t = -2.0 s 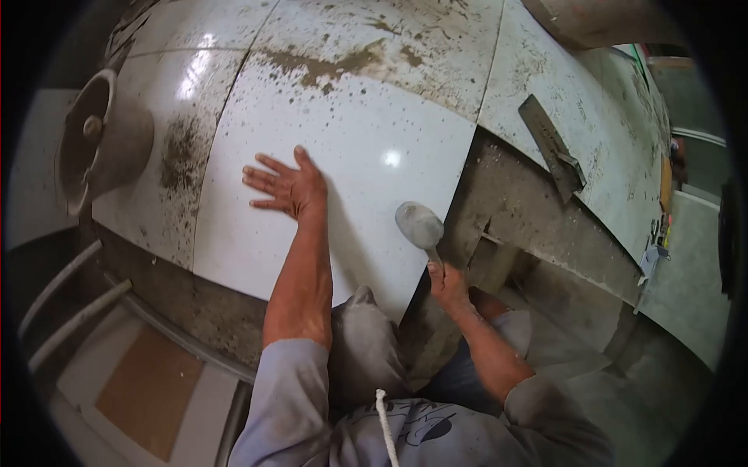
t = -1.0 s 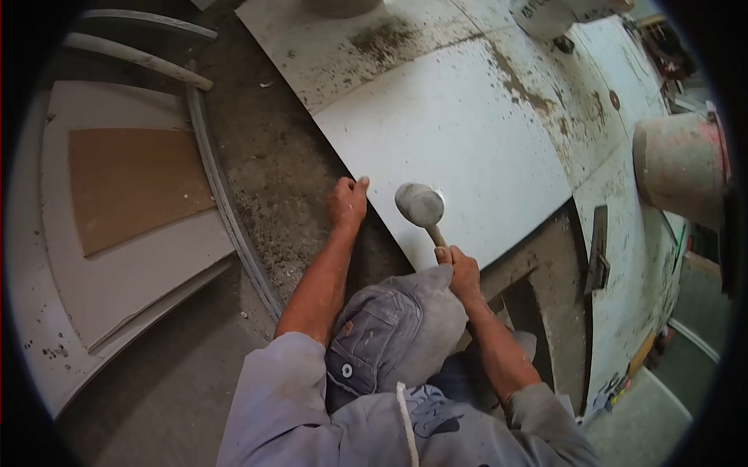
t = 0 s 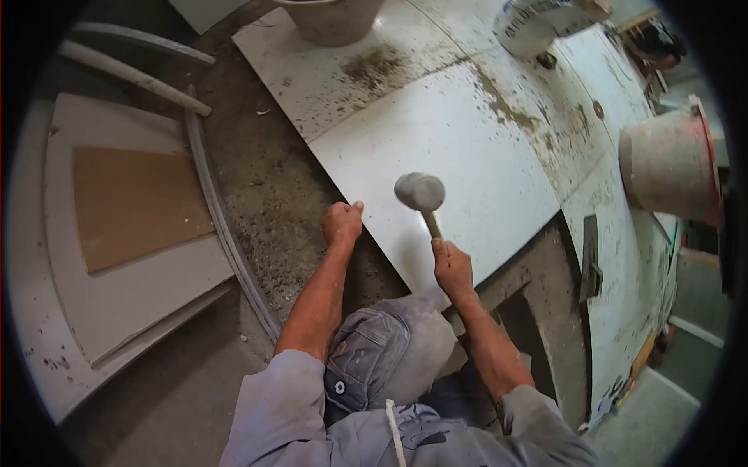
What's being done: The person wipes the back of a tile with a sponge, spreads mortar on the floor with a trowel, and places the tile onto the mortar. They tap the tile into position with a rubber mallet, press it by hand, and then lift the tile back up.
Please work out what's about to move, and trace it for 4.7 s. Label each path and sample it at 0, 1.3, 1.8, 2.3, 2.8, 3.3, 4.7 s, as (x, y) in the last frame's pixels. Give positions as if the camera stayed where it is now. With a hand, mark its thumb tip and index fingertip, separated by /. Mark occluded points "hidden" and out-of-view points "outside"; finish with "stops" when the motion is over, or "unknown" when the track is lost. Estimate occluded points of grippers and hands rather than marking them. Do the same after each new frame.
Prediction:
grey rubber mallet with wooden handle: (425, 207) (502, 160) (503, 160) (564, 217) (573, 277) (551, 244) (515, 230)
left hand: (360, 208)/(352, 219) (361, 204)/(352, 217) (360, 206)/(351, 216) (455, 201)/(445, 150) (465, 196)/(447, 141) (466, 193)/(447, 138) (467, 188)/(444, 133)
right hand: (436, 244)/(440, 259) (490, 197)/(483, 211) (496, 204)/(488, 218) (539, 232)/(514, 242) (561, 273)/(545, 267) (552, 271)/(539, 270) (514, 260)/(519, 269)

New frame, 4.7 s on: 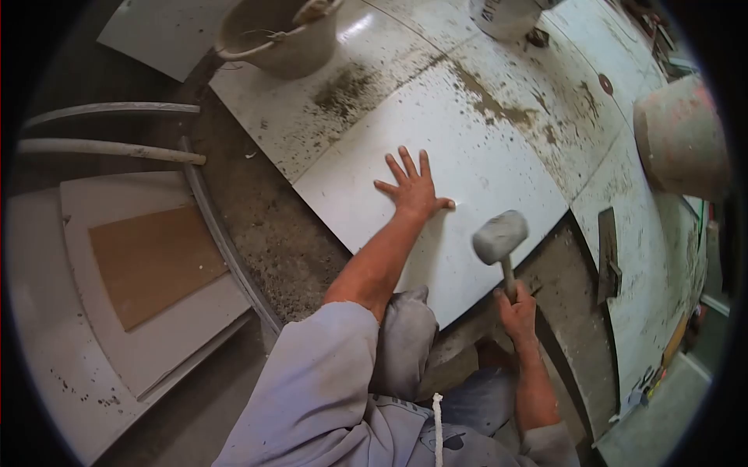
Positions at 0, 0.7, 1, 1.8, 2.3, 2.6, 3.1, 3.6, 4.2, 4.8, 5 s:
grey rubber mallet with wooden handle: (504, 252) (437, 361) (437, 359) (511, 254) (491, 214) (501, 227) (492, 226) (491, 208) (481, 156) (478, 160) (478, 189)
right hand: (501, 287)/(509, 293) (454, 384)/(465, 385) (443, 391)/(452, 391) (504, 296)/(496, 313) (489, 252)/(485, 268) (494, 269)/(488, 283) (488, 264)/(484, 279) (491, 242)/(487, 257) (485, 200)/(481, 219) (484, 211)/(474, 227) (479, 223)/(473, 239)

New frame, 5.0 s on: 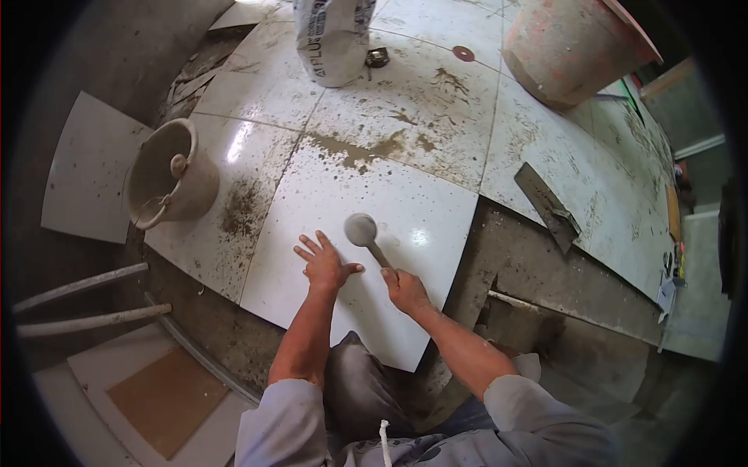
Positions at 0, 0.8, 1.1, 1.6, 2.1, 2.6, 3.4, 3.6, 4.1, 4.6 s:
grey rubber mallet with wooden handle: (368, 241) (393, 239) (422, 232) (454, 213) (450, 206) (450, 219) (525, 166) stops
right hand: (384, 268)/(392, 281) (411, 271)/(414, 288) (436, 266)/(430, 283) (472, 247)/(458, 260) (472, 252)/(459, 271) (468, 252)/(459, 268) (527, 196)/(536, 199) (482, 200)/(497, 182) (459, 205)/(470, 186) (328, 162)/(330, 137)

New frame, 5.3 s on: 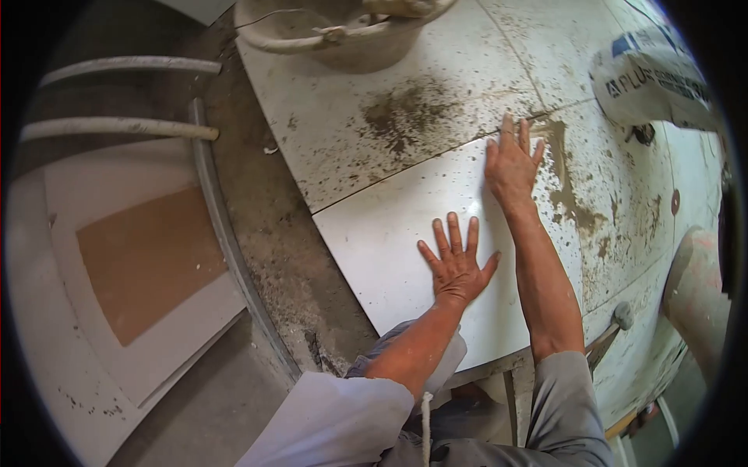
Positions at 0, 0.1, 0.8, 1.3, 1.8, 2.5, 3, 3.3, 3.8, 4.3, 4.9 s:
large white square tile with reddish back: (453, 243) (453, 243) (453, 243) (453, 243) (453, 243) (457, 241) (457, 246) (472, 269) (497, 281) (489, 309) (196, 369)
left hand: (498, 259)/(472, 221) (496, 259)/(470, 221) (501, 259)/(480, 220) (499, 257)/(483, 223) (492, 262)/(470, 230) (409, 363)/(401, 367) (406, 365)/(408, 372) (401, 394)/(404, 397) outside outside outside
right hand: (492, 144)/(509, 119) (473, 160)/(487, 132) (376, 243)/(371, 213) (521, 338)/(526, 346) (525, 339)/(521, 345) (549, 325)/(545, 326) (549, 322)/(543, 330) (572, 351)/(564, 351) unknown

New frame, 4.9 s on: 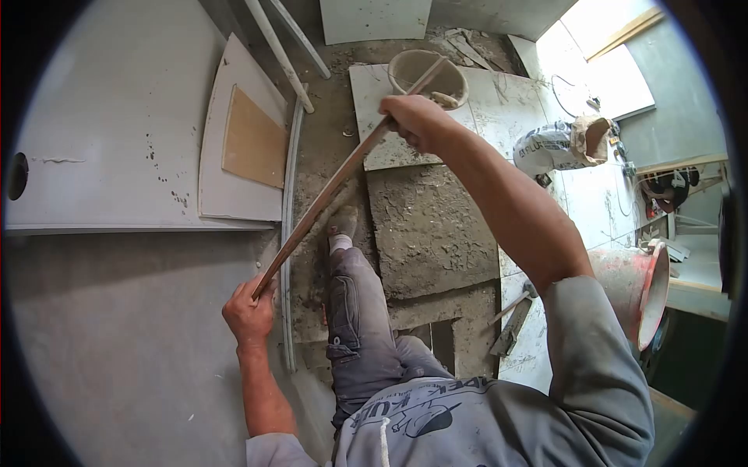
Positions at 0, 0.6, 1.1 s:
large white square tile with reddish back: (345, 173) (284, 155) (275, 153)
left hand: (273, 285)/(263, 276) (250, 235)/(239, 249) (225, 215)/(218, 227)
right hand: (386, 107)/(392, 121) (291, 82)/(299, 101) (482, 297)/(484, 313)

